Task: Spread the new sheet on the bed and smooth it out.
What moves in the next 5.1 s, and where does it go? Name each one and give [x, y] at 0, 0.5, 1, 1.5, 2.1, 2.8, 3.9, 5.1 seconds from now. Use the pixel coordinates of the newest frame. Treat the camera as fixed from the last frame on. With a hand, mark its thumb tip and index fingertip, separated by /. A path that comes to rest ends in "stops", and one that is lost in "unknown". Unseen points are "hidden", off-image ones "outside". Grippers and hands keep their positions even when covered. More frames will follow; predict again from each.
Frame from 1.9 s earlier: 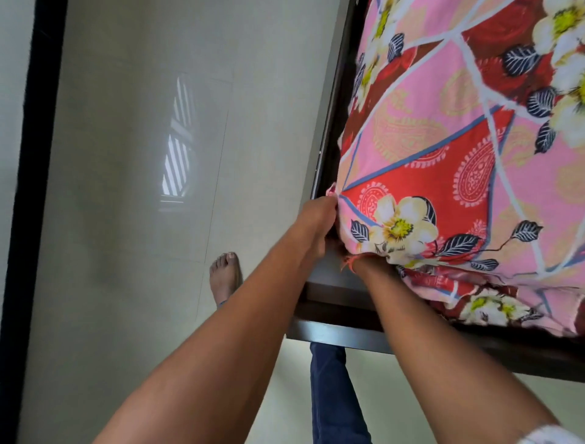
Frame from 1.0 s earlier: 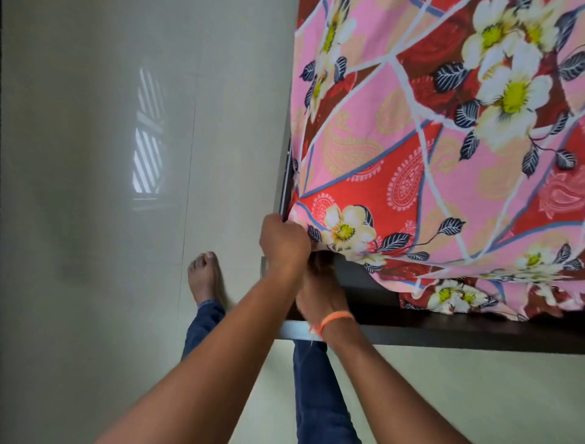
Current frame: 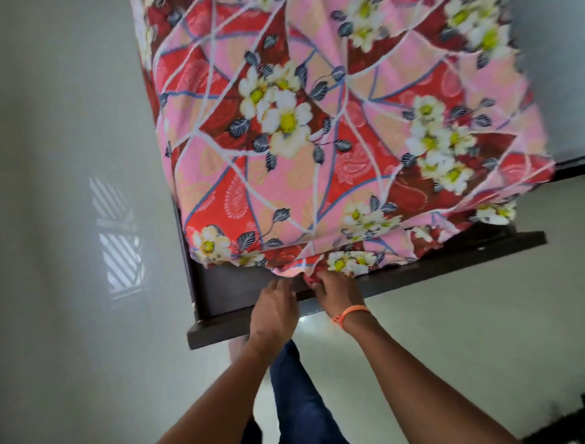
pink and red floral bedsheet: [343, 128] [348, 115] [435, 122] [470, 117] [481, 61] [466, 95] [444, 119] [188, 43]
left hand: [288, 294]/[291, 292] [358, 289]/[356, 279] [487, 254]/[471, 251] [518, 202]/[513, 200] [516, 197]/[510, 192] [510, 191]/[509, 188] [481, 180]/[481, 180] outside
right hand: [316, 284]/[317, 279] [386, 292]/[388, 281] [522, 263]/[521, 256] [546, 193]/[537, 191] [538, 163]/[544, 175] [524, 193]/[516, 195] [523, 175]/[511, 181] outside

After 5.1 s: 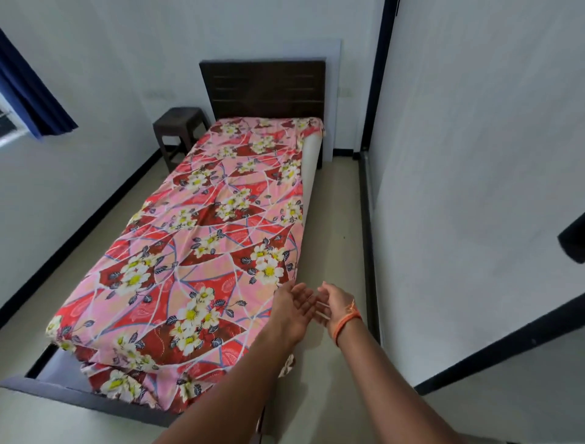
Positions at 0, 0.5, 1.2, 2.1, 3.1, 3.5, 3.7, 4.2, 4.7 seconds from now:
pink and red floral bedsheet: [208, 233] [208, 233] [208, 233] [208, 233] [267, 147] [272, 154] [272, 155] [269, 166] [269, 176]
left hand: [297, 279]/[311, 282] [312, 203]/[321, 204] [313, 134]/[316, 135] [304, 138]/[307, 139] [308, 137]/[310, 135] [326, 158]/[326, 152] [320, 161]/[325, 164] [301, 165]/[307, 167] [311, 165]/[309, 170]
right hand: [322, 283]/[317, 288] [336, 204]/[330, 207] [332, 129]/[329, 128] [316, 129]/[315, 128] [327, 134]/[324, 138] [325, 138]/[333, 143] [322, 132]/[328, 133] [301, 154]/[299, 156] [303, 171]/[301, 171]

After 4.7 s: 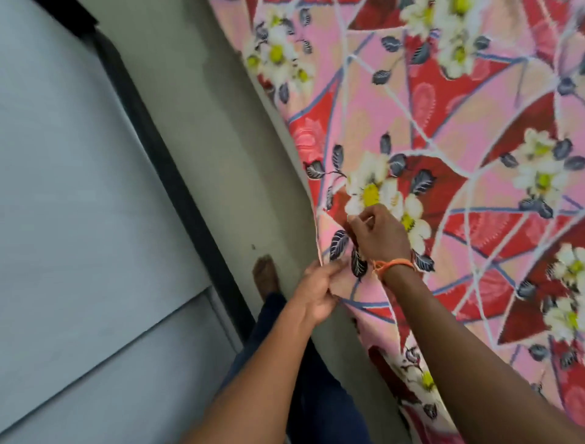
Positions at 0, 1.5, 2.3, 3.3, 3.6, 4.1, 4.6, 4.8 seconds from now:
pink and red floral bedsheet: [448, 183] [372, 40] [340, 5] [407, 51] [447, 132] [523, 310] outside outside
left hand: [349, 261]/[351, 257] [260, 75]/[262, 89] [250, 101]/[258, 110] [262, 123]/[254, 89] [359, 228]/[377, 220] outside outside outside
right hand: [351, 216]/[361, 221] [267, 90]/[274, 89] [246, 85]/[244, 84] [316, 162]/[336, 140] [365, 269]/[389, 240] outside outside outside

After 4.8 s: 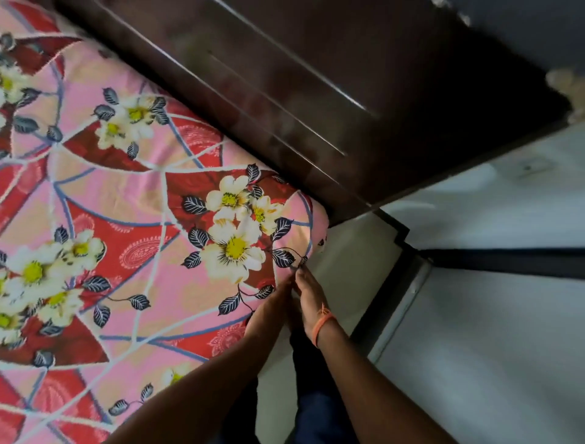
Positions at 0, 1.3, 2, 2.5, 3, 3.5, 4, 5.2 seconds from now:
pink and red floral bedsheet: [128, 243] [211, 232] [214, 228] [205, 238] [198, 241] [187, 236] [183, 232] [223, 221]
left hand: [301, 292]/[325, 282] [293, 292]/[305, 279] [288, 295]/[295, 279] [277, 326]/[275, 321] [270, 331]/[275, 324] [251, 348]/[258, 339] [254, 335]/[257, 325] [290, 282]/[293, 271]
right hand: [295, 268]/[290, 264] [317, 260]/[327, 250] [314, 240]/[331, 236] [287, 312]/[284, 310] [249, 346]/[251, 356] [298, 323]/[301, 322] [298, 322]/[302, 321] [303, 322]/[302, 323]

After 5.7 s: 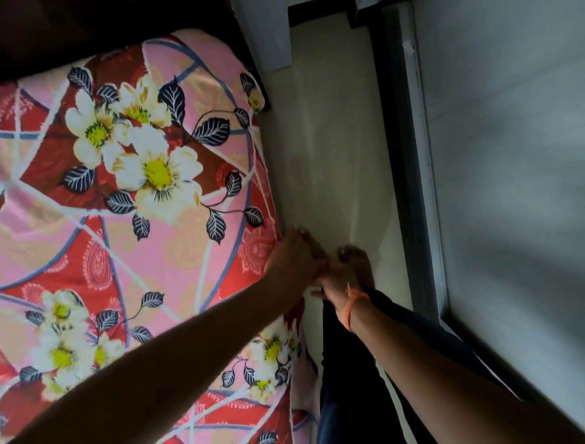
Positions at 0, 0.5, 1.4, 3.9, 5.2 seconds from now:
pink and red floral bedsheet: [137, 238] [174, 301] [184, 392] outside outside
left hand: [302, 275]/[301, 268] [306, 325]/[298, 321] [320, 420]/[314, 402] outside outside/[322, 428]

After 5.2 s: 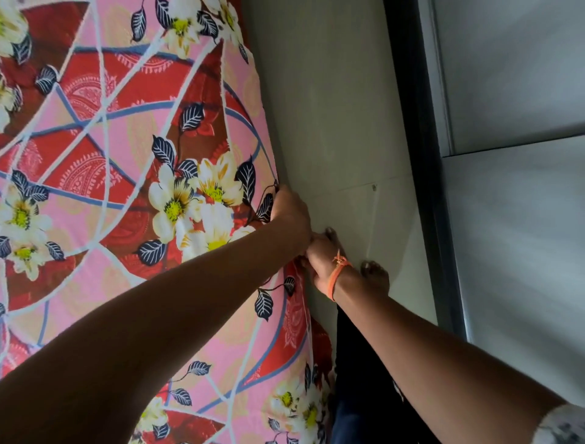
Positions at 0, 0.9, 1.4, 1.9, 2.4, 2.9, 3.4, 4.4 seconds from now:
pink and red floral bedsheet: [137, 211] [137, 263] [183, 334] [184, 369] [202, 412] outside outside outside
left hand: [297, 223]/[287, 212] [312, 303]/[305, 277] [324, 361]/[316, 352] [326, 361]/[326, 340] outside/[339, 436] [353, 443]/[354, 426] outside outside
right hand: [295, 245]/[286, 245] [324, 299]/[318, 293] [322, 381]/[318, 388] [327, 389]/[322, 392] outside [343, 440]/outside outside outside

